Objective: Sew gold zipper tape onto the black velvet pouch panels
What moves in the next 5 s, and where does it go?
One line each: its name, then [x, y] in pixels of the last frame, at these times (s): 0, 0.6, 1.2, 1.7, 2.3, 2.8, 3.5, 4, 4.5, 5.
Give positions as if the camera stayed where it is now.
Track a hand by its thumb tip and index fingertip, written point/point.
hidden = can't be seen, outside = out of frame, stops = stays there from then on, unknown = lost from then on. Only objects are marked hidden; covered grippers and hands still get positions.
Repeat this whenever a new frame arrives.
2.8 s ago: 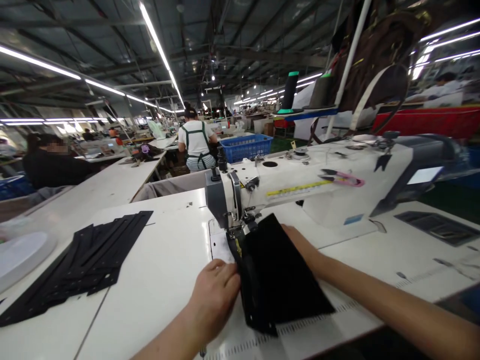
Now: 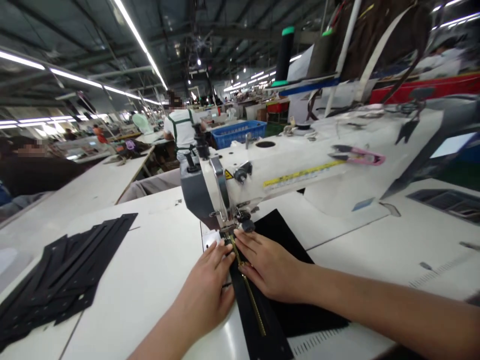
black velvet panel with gold zipper and frame trim: [277, 295] [268, 264] [263, 240] [264, 246] [260, 238] [260, 228] [263, 236] [262, 227] [260, 226] [258, 221]
left hand: [226, 285]/[240, 258] [227, 279]/[240, 268] [227, 259]/[237, 251] [230, 259]/[239, 253] [228, 281]/[240, 271] [234, 271]/[238, 274] [233, 274]/[244, 268] [231, 253]/[238, 250] [228, 262]/[233, 255] [231, 249]/[232, 248]
right hand: [243, 269]/[233, 244] [247, 270]/[234, 247] [241, 251]/[228, 237] [235, 236]/[240, 236] [252, 281]/[243, 276] [244, 272]/[245, 273] [250, 272]/[237, 263] [243, 254]/[233, 249] [242, 255]/[232, 245] [239, 246]/[230, 242]

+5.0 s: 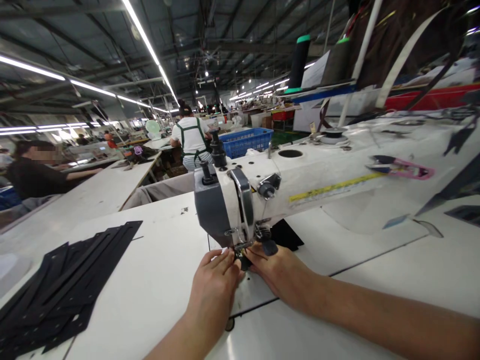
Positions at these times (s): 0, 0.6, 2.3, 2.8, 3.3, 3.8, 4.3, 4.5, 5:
black velvet panel with gold zipper and frame trim: [274, 237] [274, 237] [294, 279] [295, 282] [306, 288] [296, 301] [293, 294] [292, 294] [289, 287]
left hand: [243, 270]/[243, 267] [241, 264]/[241, 267] [214, 296]/[215, 313] [326, 343]/[338, 311] [249, 296]/[252, 285] [240, 273]/[245, 271] [240, 271]/[244, 268] [242, 267]/[244, 266] [241, 263]/[241, 266]

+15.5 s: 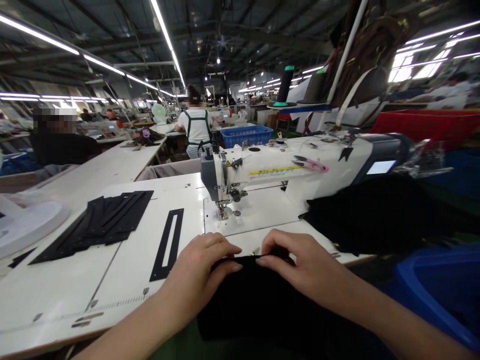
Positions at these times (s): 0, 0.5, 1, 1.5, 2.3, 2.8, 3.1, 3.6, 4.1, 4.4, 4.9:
black velvet panel with gold zipper: [251, 305] [245, 292] [247, 306] [266, 238] [252, 246] [255, 247] [254, 245] [254, 247] stops
black slotted zipper frame strip: [168, 243] [168, 243] [168, 243] [168, 243] [168, 243] [168, 243] [168, 243] [168, 243] [182, 263] [184, 274] [185, 275]
left hand: [234, 260]/[241, 259] [221, 252]/[227, 260] [241, 268]/[241, 274] [203, 230]/[210, 229] [238, 278]/[226, 227] [237, 279]/[226, 226] [235, 279]/[227, 230] [229, 274]/[229, 274] [188, 302]/[185, 256] [176, 320]/[186, 265] [168, 346]/[185, 262]
right hand: [260, 255]/[266, 260] [272, 264]/[280, 280] [270, 270]/[269, 256] [244, 306]/[238, 294] [259, 217]/[262, 217] [229, 259]/[228, 234] [230, 242]/[225, 225] [231, 243]/[225, 228] [224, 251]/[216, 234] [226, 246]/[218, 231] [223, 239]/[216, 230]

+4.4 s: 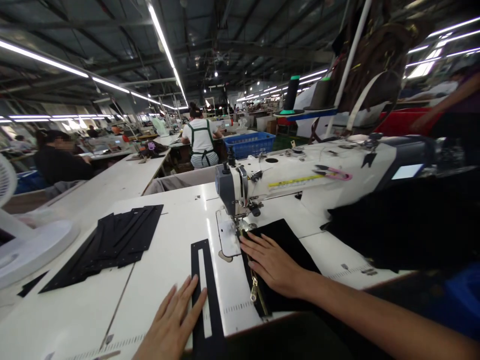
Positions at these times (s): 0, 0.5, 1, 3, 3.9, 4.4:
black velvet panel with gold zipper: [279, 268] [281, 267] [280, 266] [284, 259] [282, 271] [279, 249]
black slotted zipper frame strip: [205, 298] [206, 302] [202, 299] hidden [255, 269] [252, 250]
left hand: [202, 356]/[209, 289] outside/[206, 286] [193, 291]/[209, 276] unknown
right hand: [249, 264]/[237, 247] [244, 256]/[235, 246] [253, 256]/[241, 241] [260, 261]/[254, 235] [262, 265]/[244, 243] [258, 246]/[242, 230]

